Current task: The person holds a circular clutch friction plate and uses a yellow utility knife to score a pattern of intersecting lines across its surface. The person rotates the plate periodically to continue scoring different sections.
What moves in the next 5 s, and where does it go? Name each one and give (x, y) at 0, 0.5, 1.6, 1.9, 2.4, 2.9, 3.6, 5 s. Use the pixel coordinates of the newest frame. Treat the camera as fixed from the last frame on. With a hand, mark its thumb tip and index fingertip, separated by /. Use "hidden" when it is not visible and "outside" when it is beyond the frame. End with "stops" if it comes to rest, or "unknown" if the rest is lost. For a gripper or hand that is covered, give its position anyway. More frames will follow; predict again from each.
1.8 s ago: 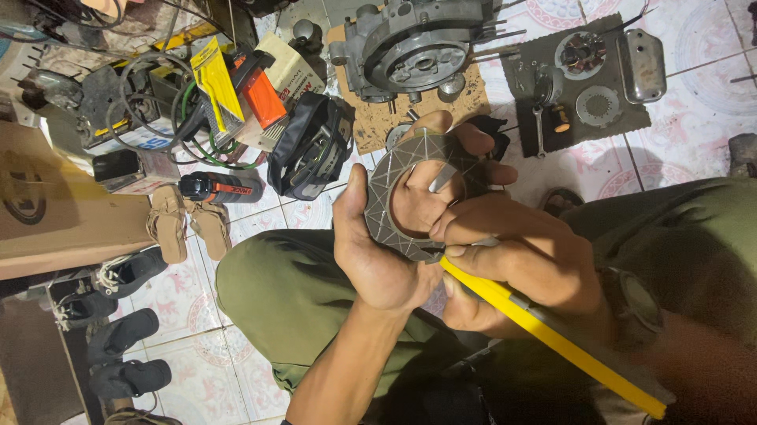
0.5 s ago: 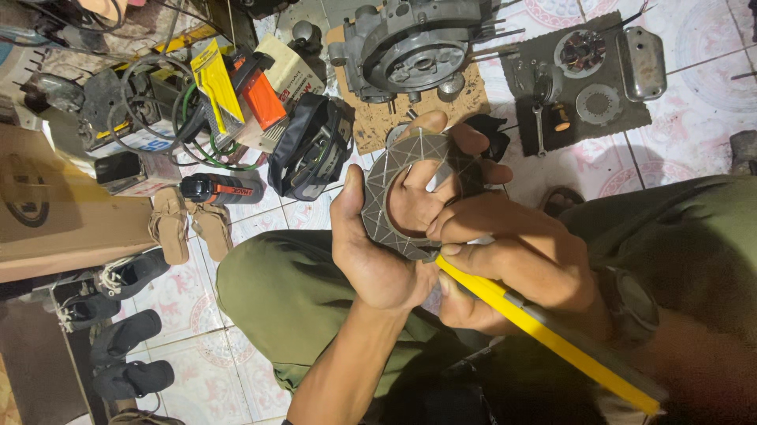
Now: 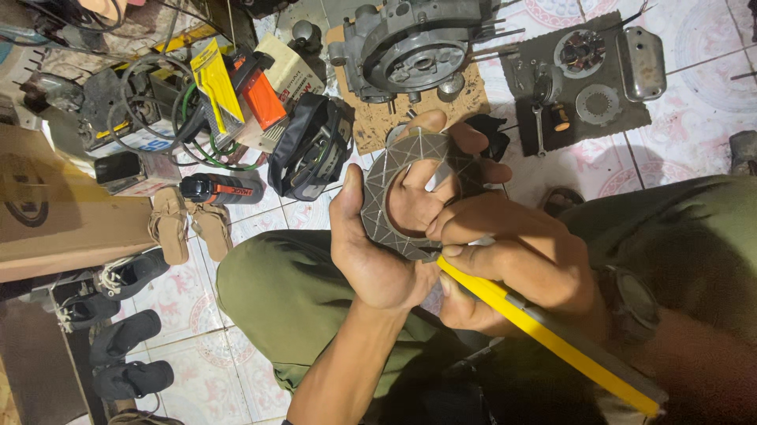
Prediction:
ring-shaped clutch friction plate: (421, 194) (421, 194) (428, 195) (428, 195) (423, 195) (430, 204) (433, 208) (432, 210)
yellow utility knife: (551, 334) (545, 329) (561, 316) (561, 314) (599, 276) (573, 308) (564, 306) (565, 309)
left hand: (352, 178)/(434, 127) (353, 177)/(439, 128) (365, 178)/(454, 130) (365, 175)/(444, 132) (363, 161)/(451, 137) (378, 166)/(480, 151) (386, 165)/(487, 152) (389, 170)/(476, 158)
right hand: (446, 270)/(453, 266) (440, 284)/(446, 256) (447, 262)/(459, 253) (449, 271)/(450, 248) (462, 261)/(477, 242) (457, 277)/(456, 242) (464, 274)/(453, 241) (464, 285)/(447, 255)

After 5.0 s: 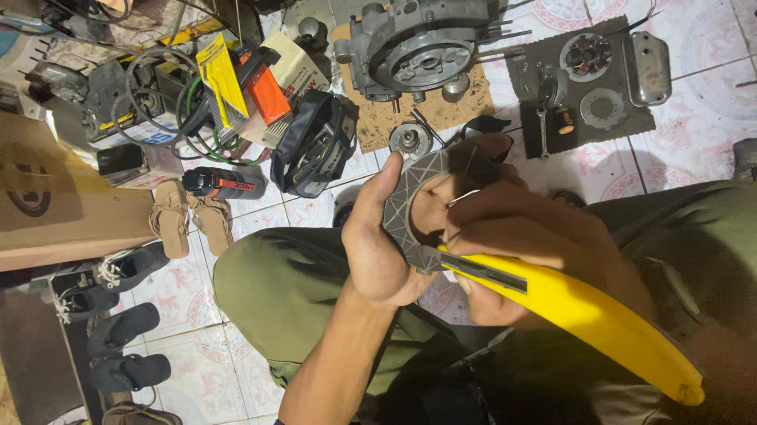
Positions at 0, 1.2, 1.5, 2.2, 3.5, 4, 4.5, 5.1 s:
left hand: (397, 164)/(485, 154) (399, 166)/(446, 210) (400, 169)/(477, 173) (402, 166)/(478, 192) (406, 167)/(492, 166) (403, 169)/(461, 204) (404, 170)/(479, 173) (405, 165)/(431, 212)
right hand: (470, 281)/(454, 250) (470, 272)/(451, 254) (468, 277)/(452, 251) (469, 269)/(453, 257) (475, 277)/(460, 270) (463, 281)/(459, 274) (468, 281)/(462, 266) (463, 279)/(452, 260)

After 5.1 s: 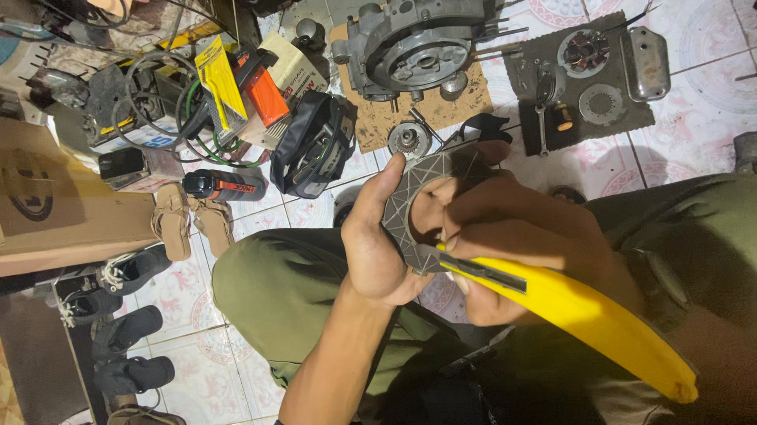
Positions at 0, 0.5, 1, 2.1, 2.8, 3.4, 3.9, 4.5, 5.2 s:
yellow utility knife: (570, 307) (565, 307) (591, 312) (553, 305) stops
left hand: (400, 163)/(426, 209) (399, 164)/(429, 211) (388, 158)/(421, 210) (382, 160)/(412, 190) (382, 162)/(436, 188) (392, 160)/(443, 204) (392, 161)/(446, 194) (391, 164)/(447, 193) (389, 162)/(442, 198)
right hand: (458, 275)/(447, 256) (457, 279)/(449, 255) (479, 280)/(475, 252) (446, 275)/(443, 243) (457, 275)/(438, 249) (460, 275)/(443, 254) (459, 266)/(443, 250) stops

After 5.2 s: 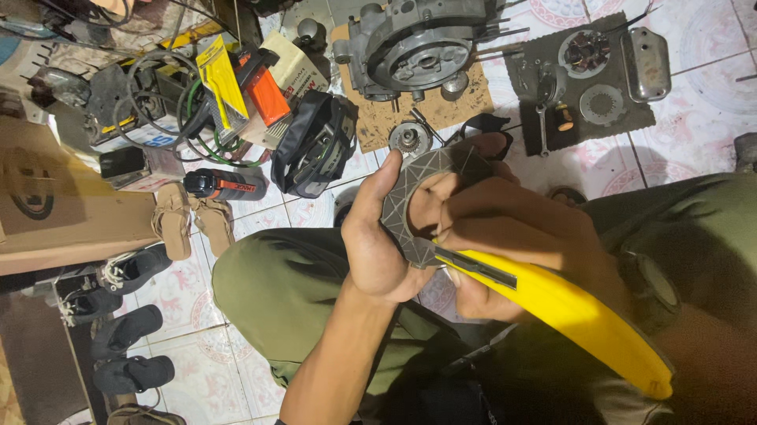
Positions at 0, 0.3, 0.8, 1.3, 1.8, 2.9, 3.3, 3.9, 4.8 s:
ring-shaped clutch friction plate: (435, 204) (436, 204) (438, 206) (437, 206) (437, 207) (438, 203) (440, 202) (401, 179) (415, 169)
yellow utility knife: (562, 303) (562, 306) (565, 310) (563, 310) (564, 306) (560, 313) (562, 314) (557, 107) (477, 183)
left hand: (392, 161)/(445, 196) (395, 161)/(447, 200) (398, 160)/(434, 212) (398, 159)/(429, 215) (397, 158)/(435, 211) (394, 159)/(458, 200) (393, 159)/(491, 153) (349, 151)/(422, 119) (370, 148)/(427, 121)
right hand: (459, 266)/(445, 247) (458, 273)/(447, 251) (464, 281)/(453, 264) (476, 267)/(451, 259) (467, 273)/(446, 257) (465, 276)/(450, 261) (460, 280)/(451, 257) (520, 142)/(522, 143) (478, 209)/(478, 206)

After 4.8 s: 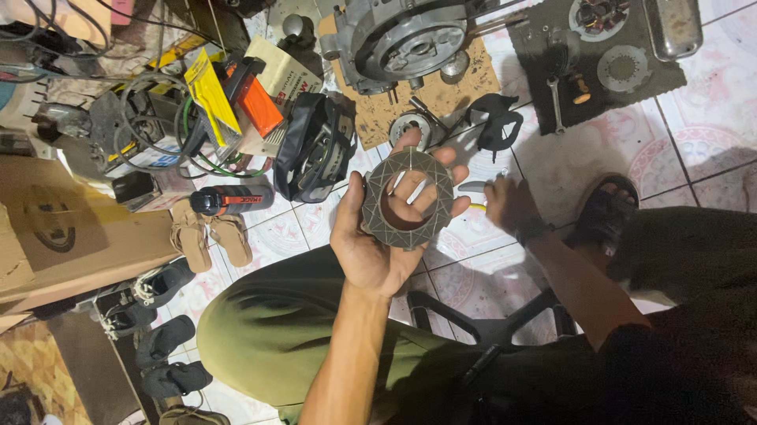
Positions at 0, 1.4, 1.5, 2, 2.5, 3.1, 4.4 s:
ring-shaped clutch friction plate: (407, 197) (391, 201) (391, 196) (401, 204) (403, 204) (394, 208) (386, 212)
small yellow brush: (480, 209) (488, 186) (487, 210) (461, 239) (461, 248) (462, 245) (501, 232)
left hand: (355, 183)/(416, 142) (334, 195)/(386, 136) (332, 198)/(382, 133) (340, 213)/(403, 132) (339, 218)/(392, 129) (319, 223)/(363, 155) (308, 225)/(349, 157)
right hand: (492, 203)/(492, 200) (489, 216)/(489, 191) (481, 235)/(490, 230) (462, 260)/(482, 259) (464, 271)/(484, 270) (471, 264)/(490, 260) (509, 257)/(536, 237)

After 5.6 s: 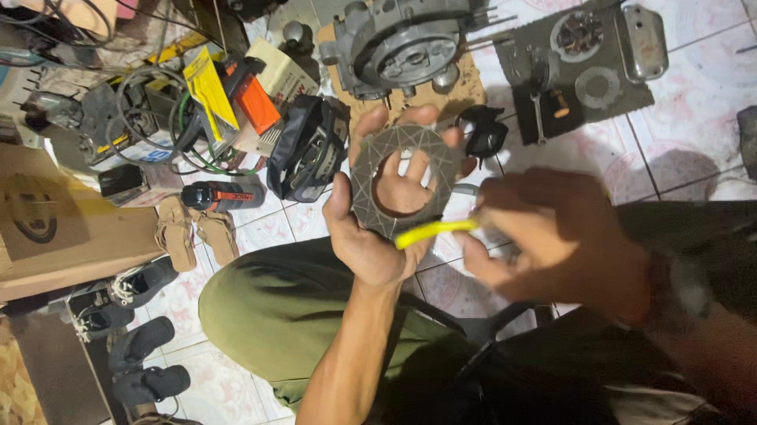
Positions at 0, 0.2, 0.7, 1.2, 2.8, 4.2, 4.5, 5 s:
ring-shaped clutch friction plate: (403, 182) (397, 187) (407, 185) (389, 186) (392, 181) (391, 186) (385, 181) (363, 181)
small yellow brush: (458, 226) (484, 211) (444, 230) (473, 209) (480, 204) (491, 176) (472, 209) (447, 223)
left hand: (342, 188)/(386, 126) (336, 190)/(380, 125) (342, 194)/(387, 127) (326, 193)/(369, 126) (322, 185)/(360, 120) (319, 190)/(358, 129) (311, 186)/(359, 118) (297, 191)/(330, 119)
right hand: (466, 233)/(490, 230) (486, 257)/(508, 215) (472, 231)/(474, 241) (477, 223)/(500, 219) (483, 221)/(522, 228) (414, 237)/(475, 164) (477, 226)/(481, 225) (464, 231)/(476, 253)

